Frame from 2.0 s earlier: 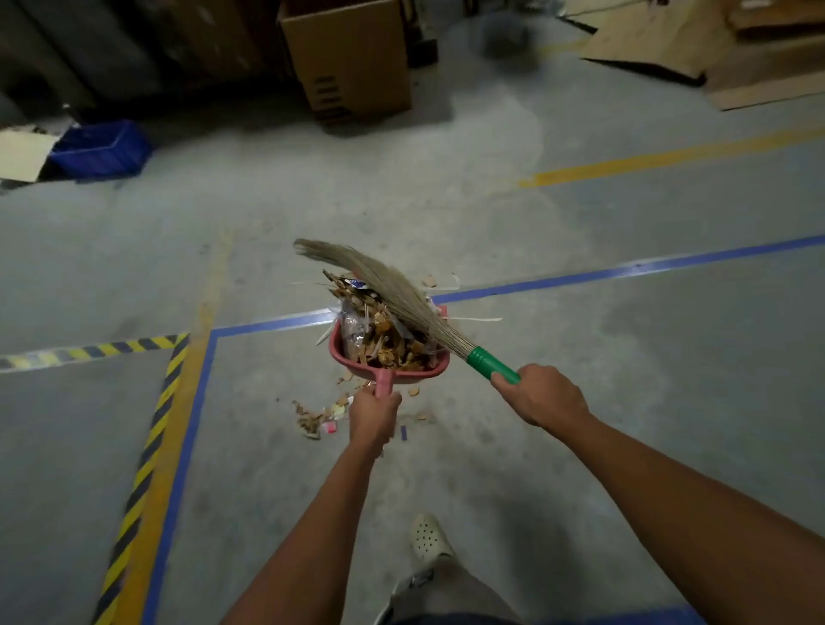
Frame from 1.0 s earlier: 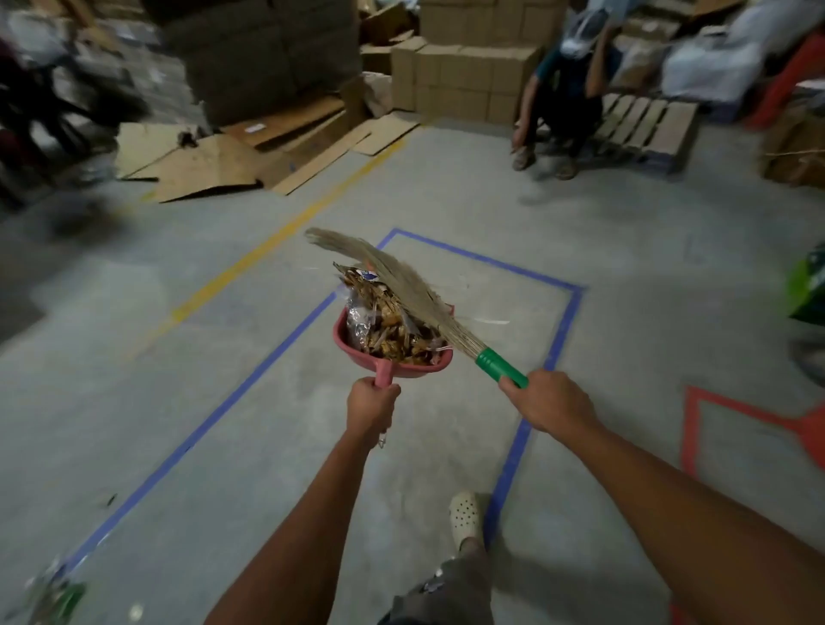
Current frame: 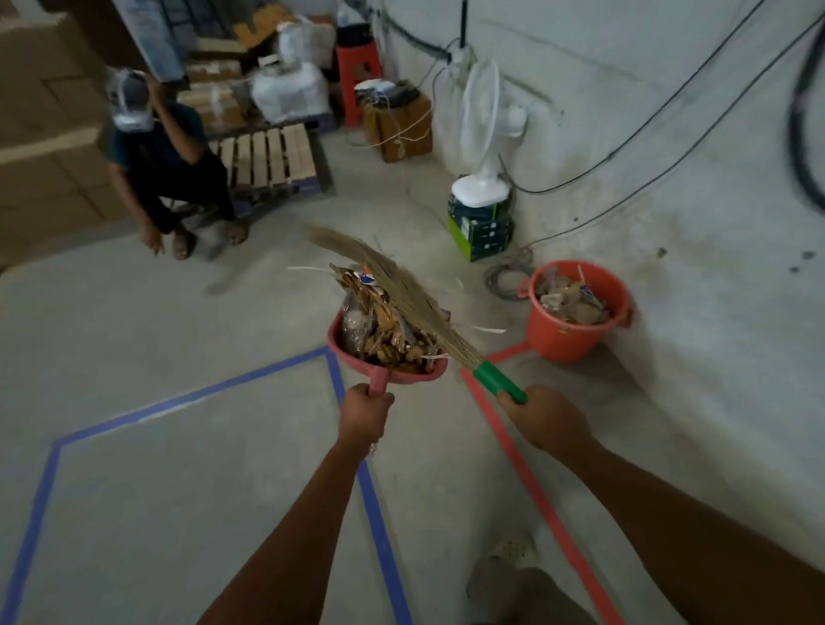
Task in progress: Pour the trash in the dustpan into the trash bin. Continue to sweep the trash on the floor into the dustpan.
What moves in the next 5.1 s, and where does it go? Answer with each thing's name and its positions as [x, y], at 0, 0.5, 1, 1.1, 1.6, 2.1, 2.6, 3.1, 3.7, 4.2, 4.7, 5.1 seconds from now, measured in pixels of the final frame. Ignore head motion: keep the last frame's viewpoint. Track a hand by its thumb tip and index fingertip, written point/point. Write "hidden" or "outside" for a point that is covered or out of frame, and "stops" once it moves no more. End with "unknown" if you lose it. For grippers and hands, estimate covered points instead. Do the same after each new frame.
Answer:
pink dustpan: [385, 353] [518, 272] [576, 238] [579, 238] [584, 261] [589, 253] [588, 254] [584, 232] [576, 226] [568, 202] [636, 238] [811, 421]
grass broom with green handle: [464, 353] [586, 281] [629, 249] [629, 251] [620, 273] [638, 267] [620, 280] [625, 255] [619, 240] [622, 236] [672, 313] outside
heap of brown scraps: [384, 331] [499, 282] [561, 269] [563, 273] [563, 292] [572, 286] [582, 297] stops
left hand: [388, 401]/[385, 404] [511, 307]/[506, 309] [560, 261]/[558, 260] [566, 258]/[561, 257] [581, 265]/[577, 268] [580, 251]/[582, 247] [585, 252]/[582, 248] [573, 230]/[575, 223] [568, 225]/[557, 234] [552, 226]/[539, 238] [597, 267]/[578, 286] [714, 439]/[678, 435]
right hand: [498, 390]/[521, 419] [611, 313]/[629, 338] [646, 273]/[658, 295] [645, 272]/[655, 292] [636, 288]/[646, 301] [656, 285]/[665, 296] [637, 296]/[645, 308] [640, 271]/[650, 285] [627, 257]/[633, 275] [619, 265]/[613, 286] [638, 353]/[613, 379] outside

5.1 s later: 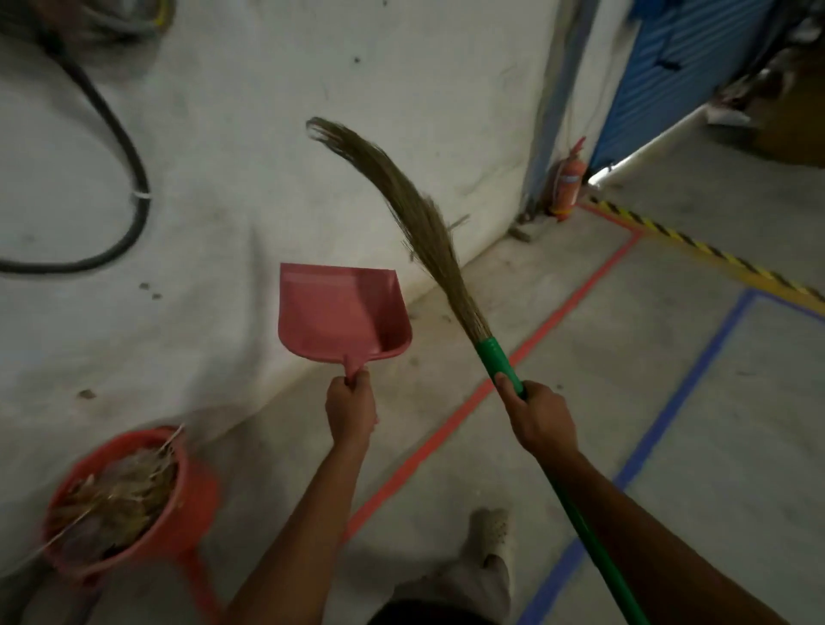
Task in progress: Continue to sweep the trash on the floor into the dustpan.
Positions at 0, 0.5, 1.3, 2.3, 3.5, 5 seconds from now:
pink dustpan: [343, 314] [655, 230] outside outside outside outside
grass broom with green handle: [473, 322] [810, 307] outside outside outside outside
left hand: [361, 368]/[361, 392] [647, 282]/[633, 301] outside outside outside outside
right hand: [499, 374]/[511, 410] [818, 364]/[810, 404] outside outside outside outside

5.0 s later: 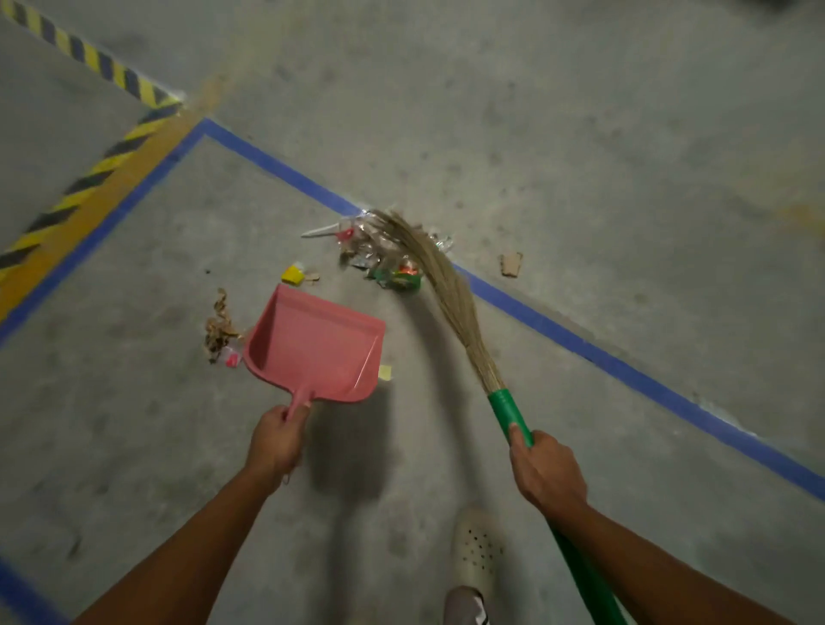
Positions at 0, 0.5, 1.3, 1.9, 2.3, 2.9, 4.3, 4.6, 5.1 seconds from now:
pink dustpan: [316, 345] [371, 319] [259, 309] [261, 404] [268, 391] [274, 391] [302, 413] [306, 394] [303, 383]
grass broom with green handle: [487, 371] [517, 335] [427, 262] [395, 312] [378, 321] [364, 371] [413, 345] [374, 362] [335, 386]
pile of plastic wrappers: [384, 251] [384, 251] [384, 251] [320, 311] [317, 310] [276, 362] [305, 389] [305, 365] [290, 375]
left hand: [308, 398]/[298, 426] [360, 349]/[348, 376] [245, 347]/[235, 374] [241, 467]/[227, 473] [241, 445]/[236, 447] [258, 433]/[255, 431] [286, 466]/[284, 466] [289, 436]/[286, 436] [293, 424]/[291, 433]
right hand: [516, 425]/[524, 457] [535, 370]/[538, 402] [451, 292]/[467, 322] [428, 327]/[447, 342] [403, 340]/[423, 357] [396, 386]/[416, 390] [436, 369]/[454, 388] [405, 383]/[424, 395] [365, 399]/[389, 410]

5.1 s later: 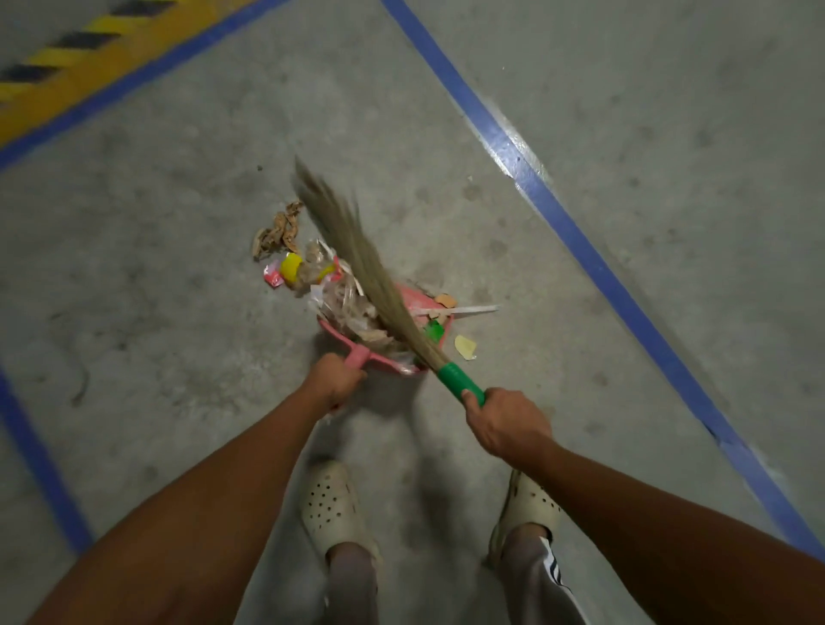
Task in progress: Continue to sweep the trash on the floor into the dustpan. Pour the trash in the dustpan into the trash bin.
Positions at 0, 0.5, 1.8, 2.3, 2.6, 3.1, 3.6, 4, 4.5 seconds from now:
pink dustpan: [384, 330] [330, 317] hidden hidden hidden hidden hidden hidden hidden
grass broom with green handle: [429, 354] [434, 372] hidden hidden hidden hidden hidden hidden hidden
pile of plastic wrappers: [355, 304] [269, 278] hidden hidden hidden hidden hidden hidden hidden
left hand: [360, 375]/[352, 382] [302, 393]/[294, 431] unknown
right hand: [465, 388]/[485, 411] [516, 429]/[558, 464] unknown

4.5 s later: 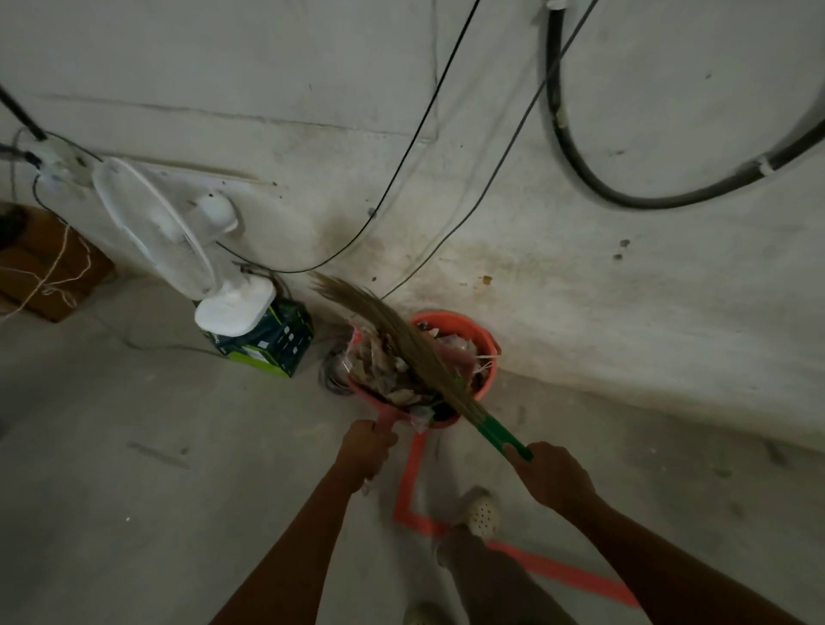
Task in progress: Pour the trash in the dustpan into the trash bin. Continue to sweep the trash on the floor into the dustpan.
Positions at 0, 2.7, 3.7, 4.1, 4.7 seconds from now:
pink dustpan: [410, 380] [394, 311] [581, 387] outside hidden
grass broom with green handle: [469, 408] [460, 323] [667, 502] outside hidden
pile of plastic wrappers: [383, 366] [444, 362] [444, 362] [444, 362] hidden
left hand: [391, 445]/[386, 449] [386, 294]/[377, 306] [545, 414]/[515, 442] outside unknown
right hand: [507, 445]/[528, 476] [471, 340]/[482, 362] [653, 572]/[637, 617] outside unknown

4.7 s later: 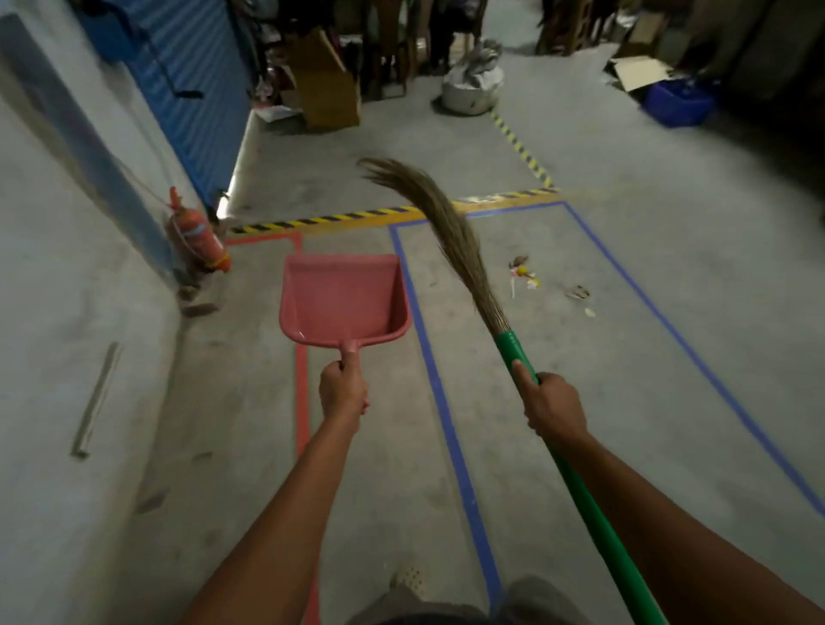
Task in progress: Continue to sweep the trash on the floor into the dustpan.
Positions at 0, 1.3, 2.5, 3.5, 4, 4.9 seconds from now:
pink dustpan: [344, 302] [501, 158] [507, 246] [538, 267] [560, 257] [549, 253]
grass broom with green handle: [494, 317] [565, 196] [557, 288] [586, 312] [608, 298] [591, 292]
small pile of mixed scraps: [522, 272] [522, 272] [576, 269] [589, 263] [597, 264] [590, 262]
left hand: [350, 337]/[360, 373] [496, 166]/[495, 184] [496, 256]/[494, 260] [527, 276]/[525, 280] [550, 264]/[543, 271] [539, 251]/[524, 259]
right hand: [514, 361]/[522, 397] [568, 210]/[568, 223] [555, 299]/[546, 303] [593, 320]/[595, 332] [612, 308]/[609, 320] [585, 299]/[576, 305]

